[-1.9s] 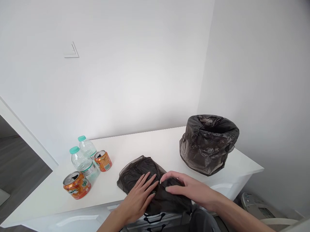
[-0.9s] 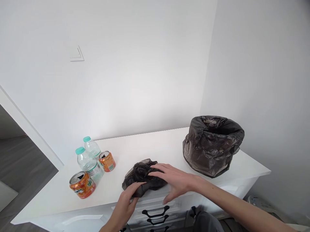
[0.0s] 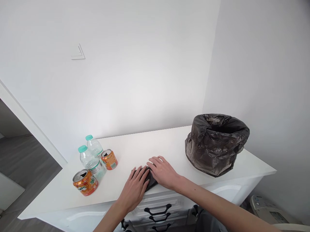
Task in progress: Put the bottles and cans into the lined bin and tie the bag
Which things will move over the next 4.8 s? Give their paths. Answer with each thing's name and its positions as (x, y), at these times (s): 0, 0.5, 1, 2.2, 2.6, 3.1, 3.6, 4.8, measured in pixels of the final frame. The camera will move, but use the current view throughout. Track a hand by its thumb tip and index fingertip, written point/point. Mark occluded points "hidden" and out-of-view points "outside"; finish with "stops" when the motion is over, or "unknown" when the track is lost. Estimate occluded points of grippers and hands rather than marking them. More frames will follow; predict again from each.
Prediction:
spare black trash bag: (150, 180) (145, 178) (141, 180) (163, 147) (173, 140) (179, 137) (195, 135) (195, 135)
left hand: (148, 183)/(151, 171) (143, 187)/(147, 172) (127, 176)/(131, 169) (127, 176)/(129, 177) (128, 175)/(129, 178) (128, 176)/(130, 179) (133, 180)/(132, 168) (138, 175)/(135, 163)
right hand: (152, 171)/(146, 166) (153, 178)/(149, 169) (142, 204)/(143, 185) (161, 158)/(166, 154) (172, 154)/(175, 149) (173, 147)/(179, 144) (170, 164)/(173, 155) (169, 165)/(172, 156)

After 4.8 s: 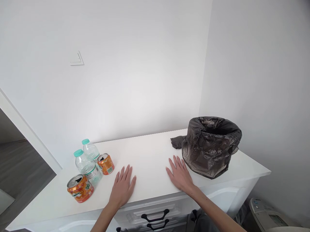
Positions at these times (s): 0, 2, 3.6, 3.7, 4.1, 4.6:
translucent black bin liner: (211, 146) (168, 155) (138, 156) stops
brown plastic bin: (212, 146) (170, 155) (141, 160) stops
clear bottle with teal cap: (87, 168) (87, 168) hidden (110, 113) (134, 140) (132, 150)
right hand: (167, 168)/(170, 159) (185, 155)/(182, 143) (185, 164)/(185, 170) stops

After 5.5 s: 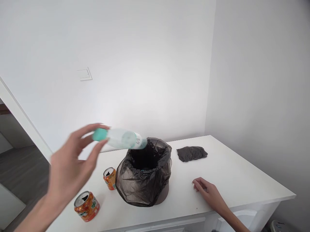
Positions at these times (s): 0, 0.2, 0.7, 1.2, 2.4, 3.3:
translucent black bin liner: (145, 172) (145, 172) (145, 172) (145, 172) (145, 172) (146, 180)
clear bottle with teal cap: (137, 157) (151, 154) (162, 167) stops
orange soda can: (110, 179) (110, 179) (110, 179) (111, 166) (148, 160) hidden
orange soda can: (87, 206) (87, 206) (87, 206) (87, 206) (86, 163) (153, 164)
right hand: (194, 182)/(194, 187) (195, 181)/(194, 187) (195, 181)/(194, 186) (195, 181)/(194, 187) (195, 181)/(194, 186) (185, 170)/(180, 171)

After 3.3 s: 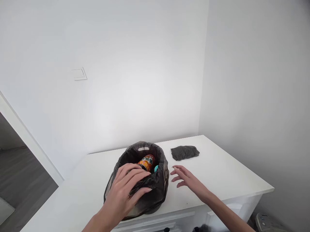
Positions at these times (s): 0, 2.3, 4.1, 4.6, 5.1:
translucent black bin liner: (139, 179) (143, 173) (144, 157) (148, 161) (148, 164)
brown plastic bin: (141, 179) (145, 186) stops
left hand: (142, 185)/(144, 175) (117, 179)/(119, 164) (146, 157)/(122, 149) (142, 154)/(142, 157) (143, 154)/(141, 162)
right hand: (177, 168)/(173, 170) (168, 186)/(166, 163) (128, 137)/(126, 151) (135, 141)/(141, 150) (159, 149)/(148, 144)

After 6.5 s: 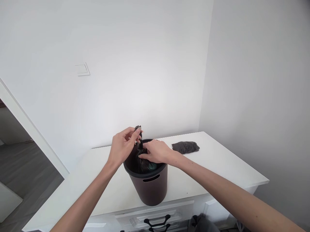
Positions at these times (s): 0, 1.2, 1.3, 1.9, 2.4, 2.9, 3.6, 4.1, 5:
translucent black bin liner: (144, 158) (208, 153) (206, 155) (202, 160) (206, 165) stops
left hand: (141, 129)/(142, 136) (145, 169)/(143, 165) (145, 167)/(143, 163) (146, 162)/(144, 159) (145, 163)/(144, 157) (144, 168)/(131, 153) (140, 189)/(133, 174) (139, 191)/(133, 175) (127, 183)/(128, 171)
right hand: (142, 155)/(147, 154) (218, 135)/(219, 139) (217, 139)/(217, 142) (211, 149)/(209, 151) (222, 160)/(225, 153) (200, 197)/(195, 186) (173, 180)/(172, 183) (173, 178)/(172, 181) (171, 182)/(167, 173)

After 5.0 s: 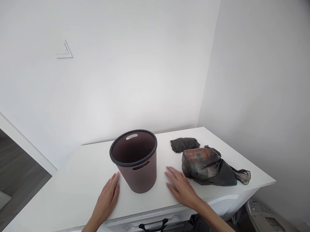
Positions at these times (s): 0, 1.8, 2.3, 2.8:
spare black trash bag: (185, 144) (172, 224) outside (177, 226)
left hand: (118, 187)/(120, 173) (132, 208)/(134, 191) outside (141, 228)/(142, 211)
right hand: (169, 184)/(164, 174) (227, 221)/(200, 206) unknown

